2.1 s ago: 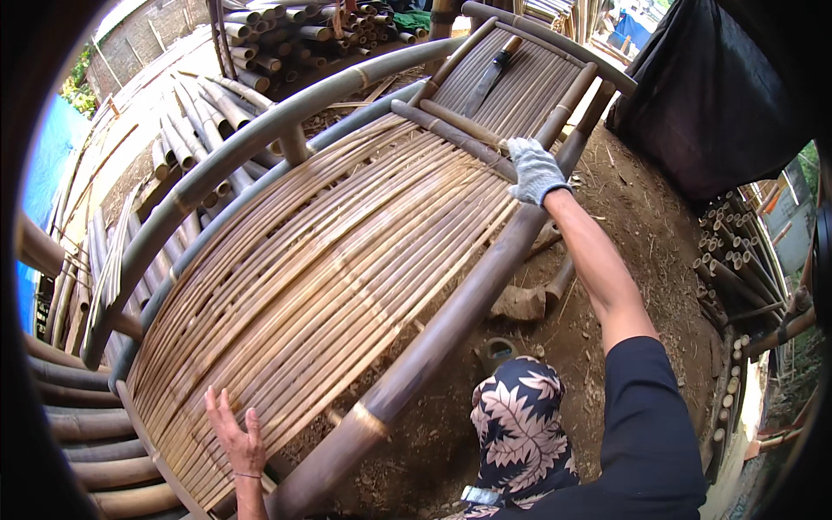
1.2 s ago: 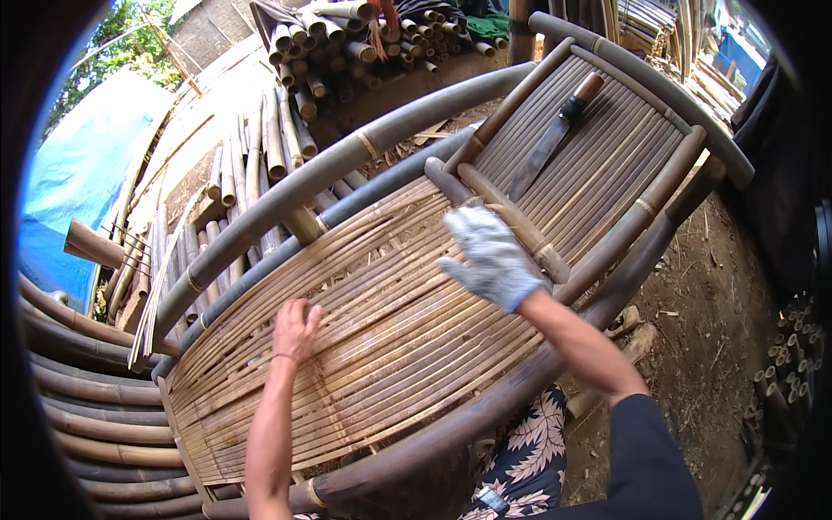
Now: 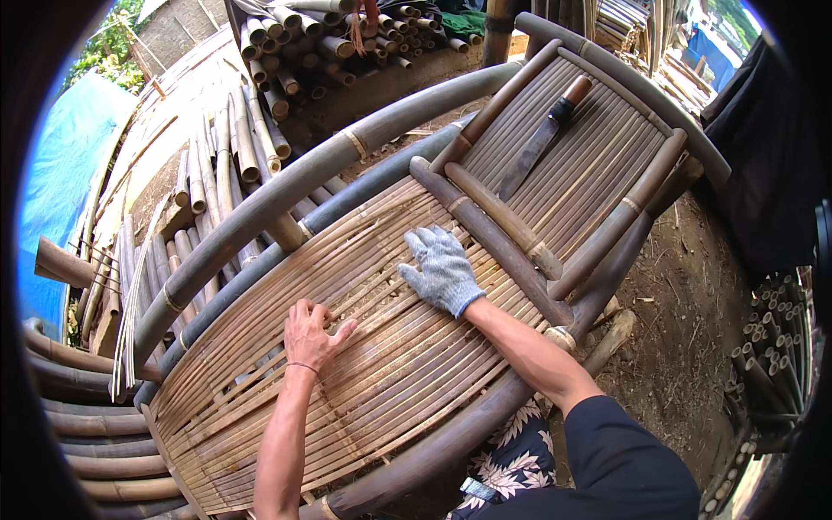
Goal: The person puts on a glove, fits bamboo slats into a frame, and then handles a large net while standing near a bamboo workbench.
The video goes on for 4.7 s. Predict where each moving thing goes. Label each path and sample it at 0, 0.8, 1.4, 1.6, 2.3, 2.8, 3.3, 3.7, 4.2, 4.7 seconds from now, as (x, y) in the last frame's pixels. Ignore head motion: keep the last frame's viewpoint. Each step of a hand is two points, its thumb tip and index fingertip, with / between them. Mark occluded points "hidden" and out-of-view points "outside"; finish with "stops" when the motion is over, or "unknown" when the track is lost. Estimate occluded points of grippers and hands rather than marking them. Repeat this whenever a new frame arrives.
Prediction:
bunch of split bamboo slats: (335, 348) (333, 346) (336, 346) (337, 350) (325, 365) stops
left hand: (353, 323)/(324, 320) (341, 337)/(313, 320) (392, 358)/(355, 357) (384, 353)/(348, 361) (474, 512)/(478, 506) (530, 519)/(524, 502) (523, 513)/(522, 504) (530, 509)/(531, 498) (533, 503)/(536, 494) (556, 491)/(541, 495)
right hand: (401, 269)/(410, 234) (371, 258)/(378, 218) (435, 303)/(435, 273) (417, 290)/(423, 255) outside (562, 491)/(558, 483) (563, 491)/(565, 486) (567, 475)/(564, 472) (550, 494)/(552, 487) (567, 487)/(564, 481)

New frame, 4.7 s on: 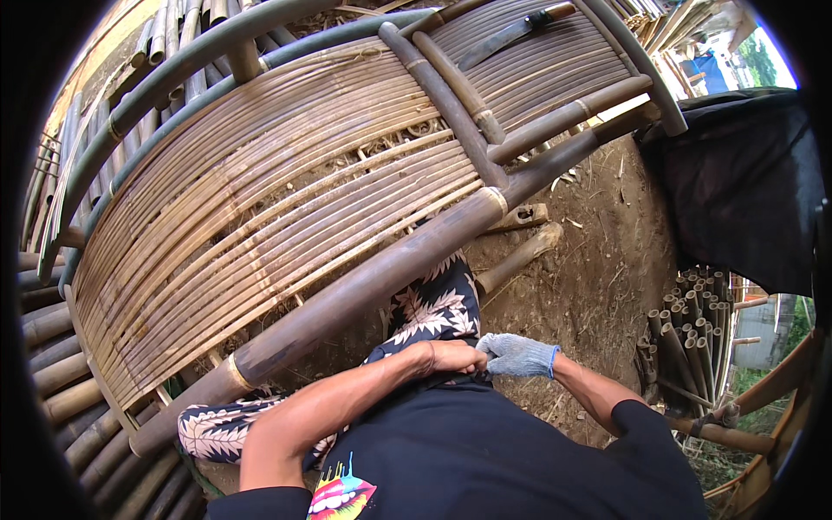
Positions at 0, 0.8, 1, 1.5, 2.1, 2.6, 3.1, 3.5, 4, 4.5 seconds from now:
bunch of split bamboo slats: (250, 211) (263, 175) (269, 170) (259, 180) (263, 174) (263, 173) (240, 179) (249, 182) (242, 173) (242, 173)
left hand: (477, 365)/(461, 370) (360, 205)/(326, 201) (348, 193)/(313, 189) (364, 244)/(325, 232) (335, 239)/(320, 209) (336, 237)/(307, 251) (317, 273)/(303, 219) (322, 262)/(307, 217) (243, 329)/(236, 322) (198, 344)/(200, 344)
right hand: (488, 366)/(485, 359) (396, 143)/(416, 112) (383, 127)/(407, 93) (388, 154)/(403, 115) (389, 140)/(408, 105) (405, 139)/(428, 109) (408, 141)/(421, 113) (422, 147)/(431, 124) (423, 294)/(419, 267) (657, 370)/(651, 374)

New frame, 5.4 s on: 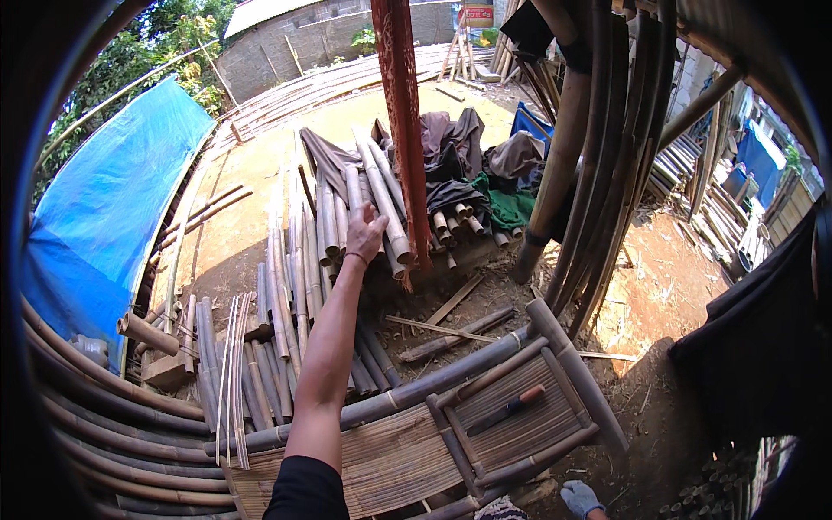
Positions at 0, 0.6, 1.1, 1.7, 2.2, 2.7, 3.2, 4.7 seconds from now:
reddish-orange net: (404, 130) (438, 125) (436, 207) (431, 193) (450, 209) (455, 183) (496, 144) (377, 139)
left hand: (385, 220)/(366, 204) (455, 225)/(453, 213) (456, 310)/(448, 297) (425, 328)/(423, 319) (420, 315)/(427, 310) (285, 258)/(302, 251) (200, 412)/(223, 434) (149, 465)/(142, 444)
right hand: (562, 491)/(565, 487) (563, 443)/(570, 426) (456, 292)/(443, 274) (442, 315)/(439, 313) (451, 319)/(446, 315) (476, 288)/(473, 286) (517, 247)/(516, 248) (407, 166)/(442, 129)

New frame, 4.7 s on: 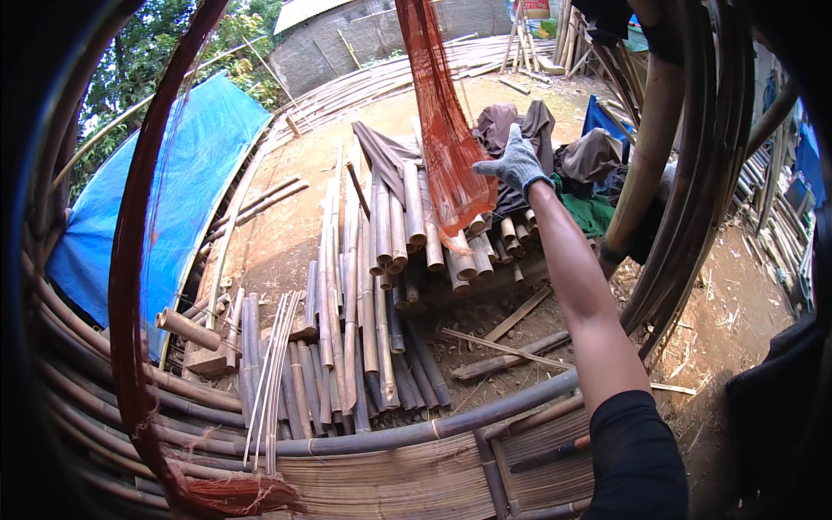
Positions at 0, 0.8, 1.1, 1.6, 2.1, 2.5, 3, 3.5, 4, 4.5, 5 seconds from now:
reddish-orange net: (442, 130) (434, 207) (500, 227) (474, 331) (436, 214) (441, 308) (470, 328) (504, 305) (470, 274) (383, 311) (438, 244)
left hand: (161, 479)/(156, 456) (406, 358)/(392, 338) (404, 493)/(405, 482) outside outside outside outside outside outside outside (402, 272)/(397, 256)
right hand: (480, 166)/(523, 121) (470, 357)/(455, 343) (516, 424)/(507, 419) (521, 453)/(517, 427) (512, 426)/(511, 411) (485, 466)/(475, 460) (524, 467)/(506, 451) (579, 457)/(559, 445) (526, 461)/(509, 452) (454, 476)/(446, 459) (476, 466)/(485, 459)

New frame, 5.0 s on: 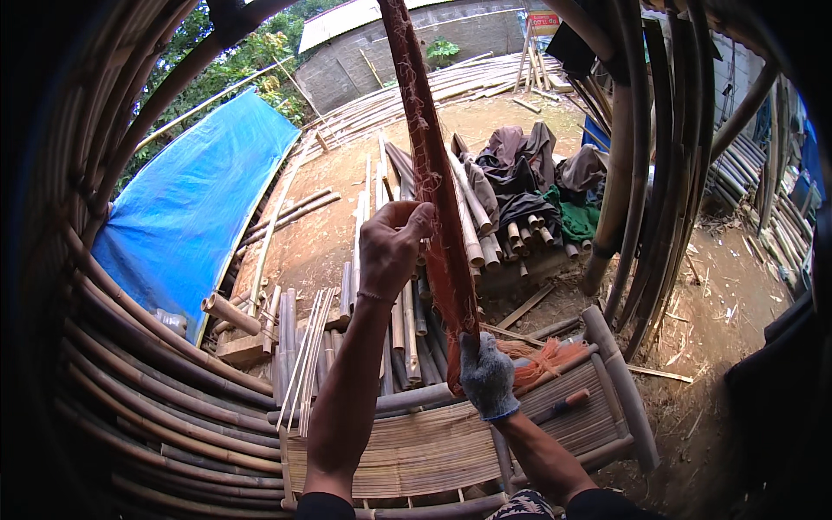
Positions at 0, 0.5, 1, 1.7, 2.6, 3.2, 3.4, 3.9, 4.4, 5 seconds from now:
reddish-orange net: (437, 208) (440, 206) (444, 195) (485, 162) (507, 202) (479, 235) (479, 233) (479, 219) (460, 204) (462, 188)
left hand: (423, 211)/(421, 211) (403, 199)/(412, 200) (355, 204)/(368, 214) (180, 207)/(191, 212) (321, 518)/outside (401, 240)/(426, 242) (448, 226)/(460, 228) (311, 186)/(326, 184) (209, 312)/(223, 328) (263, 398)/(276, 415)
right hand: (464, 341)/(471, 346) (468, 338)/(476, 341) (478, 333)/(487, 338) (551, 288)/(557, 293) (539, 300)/(551, 301) (509, 343)/(518, 349) (511, 342)/(519, 347) (526, 324)/(531, 328) (528, 309)/(530, 308) (540, 285)/(555, 290)

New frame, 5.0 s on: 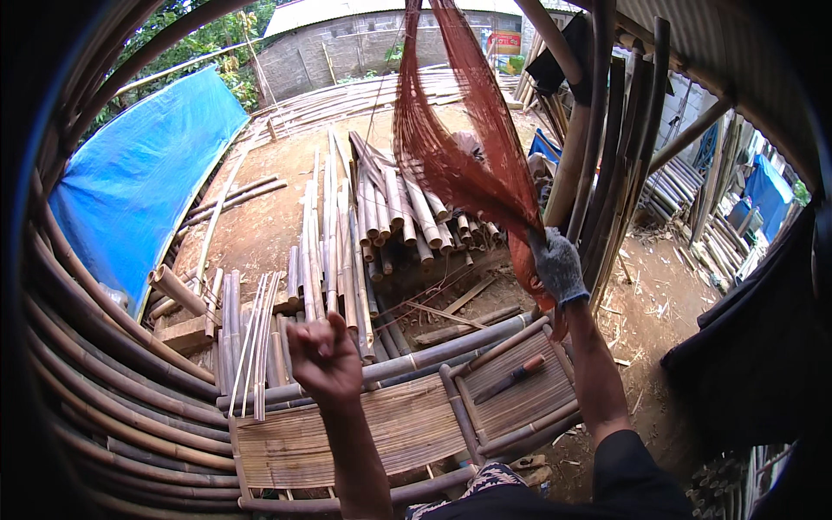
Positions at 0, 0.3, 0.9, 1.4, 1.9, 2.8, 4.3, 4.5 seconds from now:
reddish-orange net: (474, 156) (458, 185) (484, 153) (491, 177) (481, 176) (450, 230) (541, 202) (539, 202)
left hand: (283, 326)/(303, 341) (278, 325)/(301, 340) (100, 412)/(102, 421) (287, 449)/(304, 458) (265, 366)/(276, 363) (437, 265)/(436, 270) (479, 239)/(482, 245) (517, 229)/(521, 236)
right hand: (532, 232)/(538, 242) (499, 257)/(502, 266) (518, 247)/(520, 254) (532, 243)/(532, 247) (502, 269)/(509, 275) (480, 253)/(472, 258) (559, 274)/(555, 274) (555, 278)/(550, 276)

